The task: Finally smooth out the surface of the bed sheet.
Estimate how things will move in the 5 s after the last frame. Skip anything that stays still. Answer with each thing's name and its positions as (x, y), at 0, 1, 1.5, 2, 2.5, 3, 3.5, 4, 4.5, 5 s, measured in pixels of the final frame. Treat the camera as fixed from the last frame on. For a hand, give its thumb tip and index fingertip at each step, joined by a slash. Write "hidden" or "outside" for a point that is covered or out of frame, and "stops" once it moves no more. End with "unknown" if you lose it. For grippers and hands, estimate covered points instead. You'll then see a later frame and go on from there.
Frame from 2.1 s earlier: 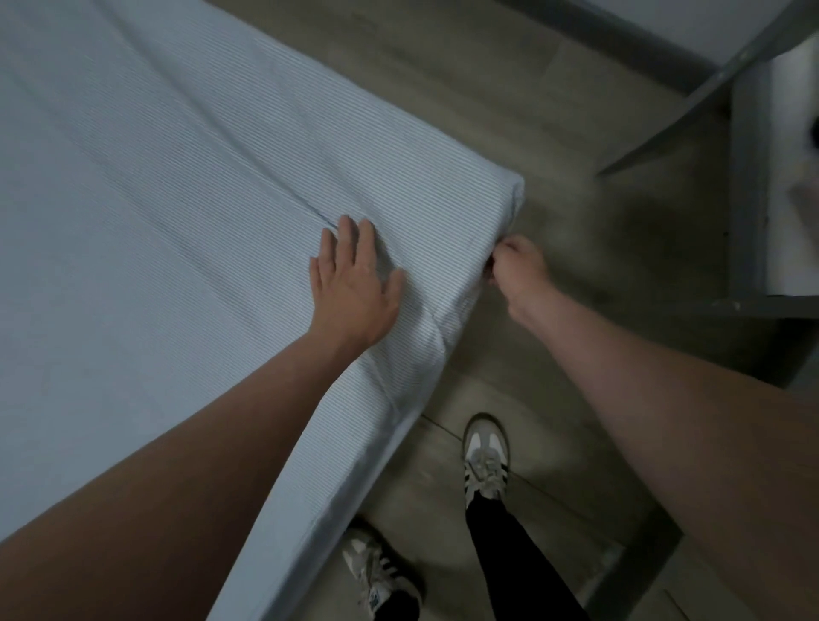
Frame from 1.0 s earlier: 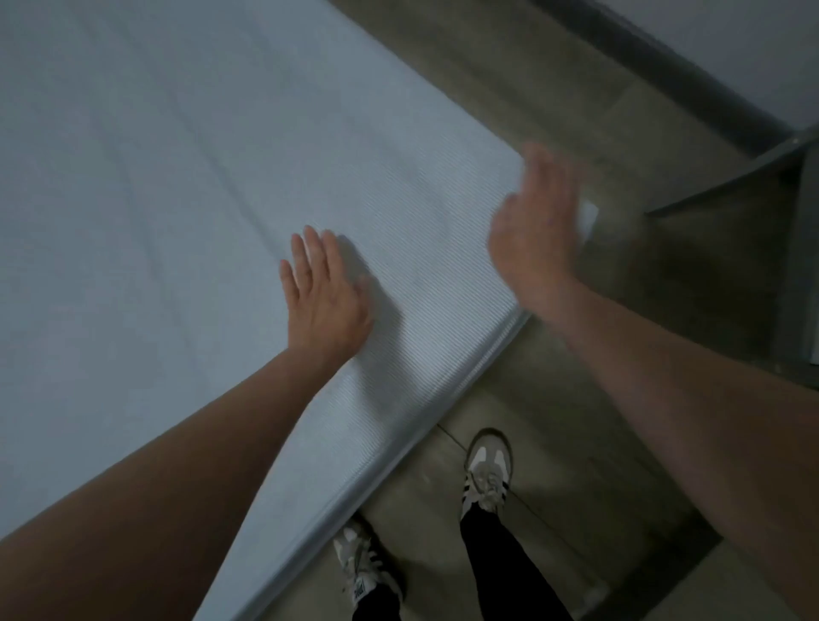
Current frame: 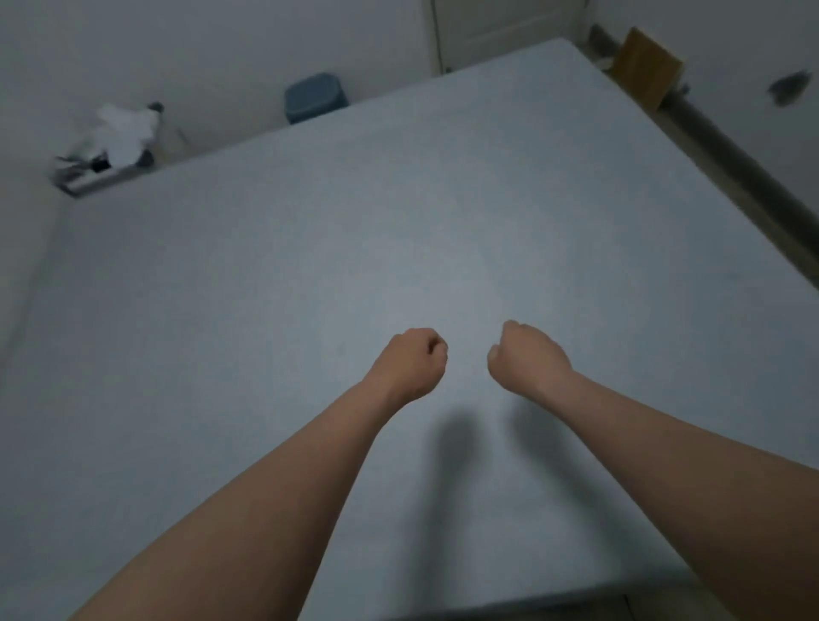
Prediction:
light blue striped bed sheet: (397, 294) (397, 294) (305, 448) (569, 351) outside (817, 258) hidden hidden hidden hidden
left hand: (438, 343)/(444, 354) (285, 495)/(267, 473) (299, 530)/(278, 517) (550, 411)/(527, 385) outside/(794, 396) (790, 358)/(772, 344) outside/(807, 65) outside unknown
right hand: (503, 347)/(511, 343) (343, 468)/(347, 437) (369, 491)/(375, 457) (605, 409)/(610, 385) outside outside outside outside unknown

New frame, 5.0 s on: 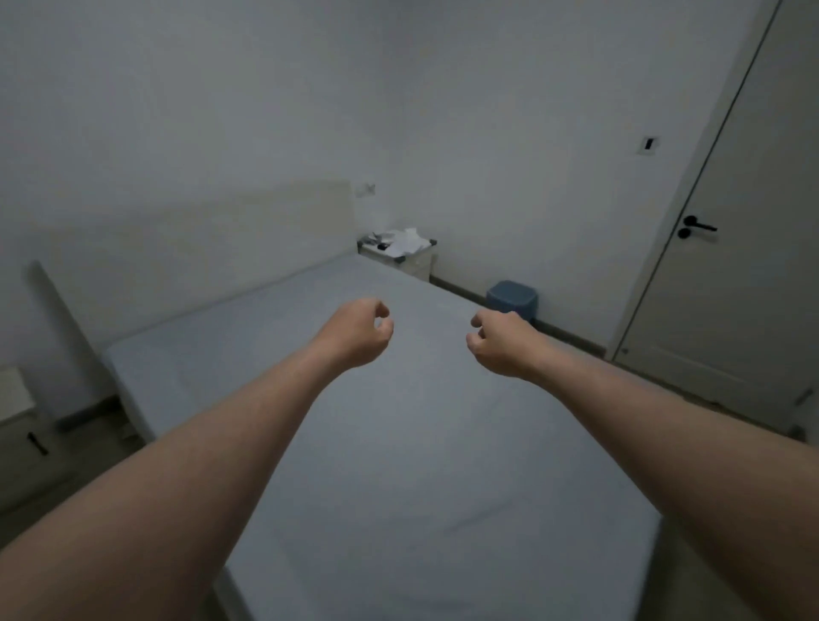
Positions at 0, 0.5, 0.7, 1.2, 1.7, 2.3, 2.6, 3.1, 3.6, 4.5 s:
light blue striped bed sheet: (377, 403) (377, 403) (377, 403) (482, 479) (506, 472) (521, 425) (509, 422) (559, 421) (590, 396) (428, 347)
left hand: (387, 319)/(384, 315) (437, 461)/(419, 447) (455, 504)/(432, 487) (553, 542)/(530, 519) (572, 542)/(548, 519) (587, 484)/(570, 481) (553, 457)/(530, 449) (588, 448)/(566, 438) (622, 420)/(603, 409) (626, 369)/(623, 374)
right hand: (473, 331)/(475, 327) (494, 463)/(493, 451) (497, 499)/(495, 478) (557, 529)/(555, 509) (573, 524)/(573, 504) (621, 486)/(636, 479) (594, 470)/(598, 455) (613, 453)/(607, 439) (636, 417)/(633, 405) (644, 370)/(648, 381)

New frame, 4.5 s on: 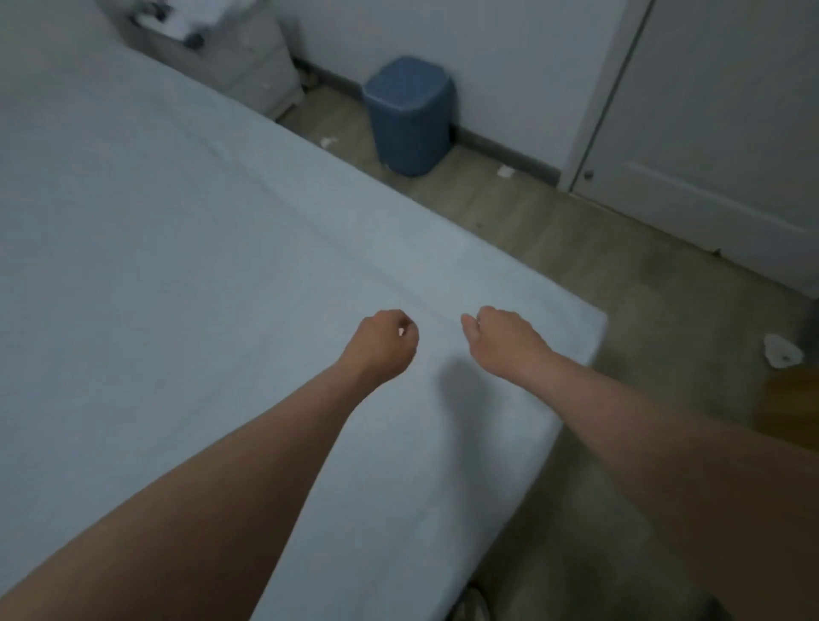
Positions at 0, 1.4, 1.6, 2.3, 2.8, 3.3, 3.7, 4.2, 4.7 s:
light blue striped bed sheet: (205, 320) (205, 320) (205, 320) (205, 320) (205, 320) (205, 320) (205, 320) (135, 246) (122, 158)

